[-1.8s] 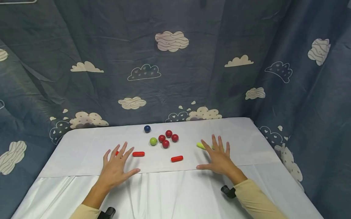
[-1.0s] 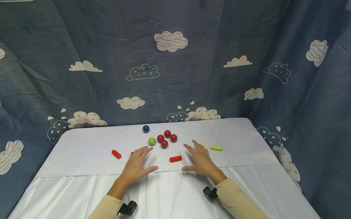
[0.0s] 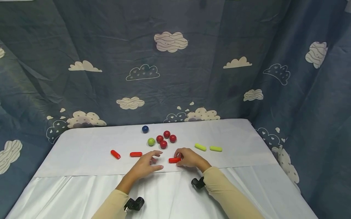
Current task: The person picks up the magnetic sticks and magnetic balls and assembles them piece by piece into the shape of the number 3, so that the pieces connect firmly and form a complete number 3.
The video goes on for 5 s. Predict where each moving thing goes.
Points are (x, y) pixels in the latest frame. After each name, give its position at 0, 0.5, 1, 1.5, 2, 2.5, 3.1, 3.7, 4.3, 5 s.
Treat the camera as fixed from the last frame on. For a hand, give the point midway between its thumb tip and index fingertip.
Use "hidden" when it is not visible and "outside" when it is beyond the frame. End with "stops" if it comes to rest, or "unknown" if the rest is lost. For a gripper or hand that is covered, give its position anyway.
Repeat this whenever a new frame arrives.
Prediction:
red magnetic stick: (174, 160) (175, 162) (173, 170) (171, 177) (170, 186) (169, 193) stops
left hand: (169, 159) (169, 163) (171, 170) (172, 177) (172, 186) (172, 191) stops
right hand: (181, 161) (181, 163) (179, 170) (177, 178) (177, 186) (177, 192) (177, 193) (176, 193) (180, 169) (178, 138)

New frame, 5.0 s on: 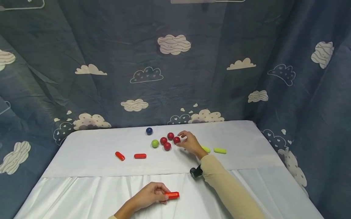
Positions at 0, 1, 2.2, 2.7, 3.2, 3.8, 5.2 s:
red magnetic ball: (177, 140) (176, 140) (186, 164) (186, 180) (185, 190) (184, 191) (184, 193)
right hand: (182, 140) (180, 140) (189, 164) (189, 180) (190, 190) (188, 190) (188, 192)

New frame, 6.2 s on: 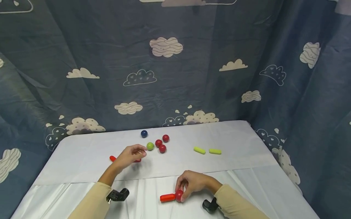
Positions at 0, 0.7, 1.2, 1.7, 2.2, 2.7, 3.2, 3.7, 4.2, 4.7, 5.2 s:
blue magnetic ball: (144, 134) (144, 134) (145, 134) (139, 134) (135, 146) (138, 164) (142, 177) (148, 190) (151, 198) (155, 199) (154, 198)
left hand: (152, 151) (150, 132) (151, 135) (147, 134) (144, 145) (146, 163) (152, 177) (157, 189) (161, 198) (164, 199) (166, 198)

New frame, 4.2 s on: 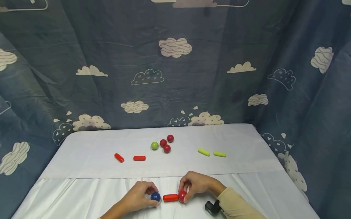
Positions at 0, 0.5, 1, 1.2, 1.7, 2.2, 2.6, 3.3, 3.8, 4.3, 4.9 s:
left hand: (164, 198) (167, 199) (169, 198) (171, 197) (174, 196) stops
right hand: (187, 195) (187, 195) (187, 195) (187, 195) (187, 195) (187, 196) (187, 190) (213, 152) (221, 149) (222, 154) (224, 151)

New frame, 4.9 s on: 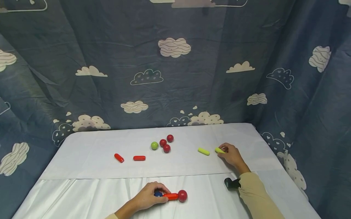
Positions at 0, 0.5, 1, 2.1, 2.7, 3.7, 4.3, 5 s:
yellow-green magnetic stick: (220, 151) (219, 152) (209, 156) (183, 174) (181, 180) stops
right hand: (223, 150) (222, 148) (212, 151) (186, 169) (184, 176) (185, 176) (180, 155) (172, 149)

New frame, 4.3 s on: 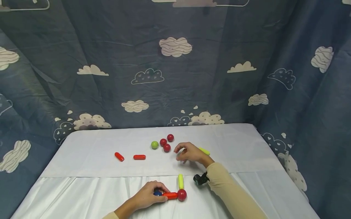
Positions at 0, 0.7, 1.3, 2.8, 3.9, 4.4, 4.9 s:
red magnetic ball: (167, 148) (167, 148) (170, 151) (180, 162) (181, 169) stops
right hand: (180, 155) (172, 149) (173, 151) (183, 160) (184, 166) stops

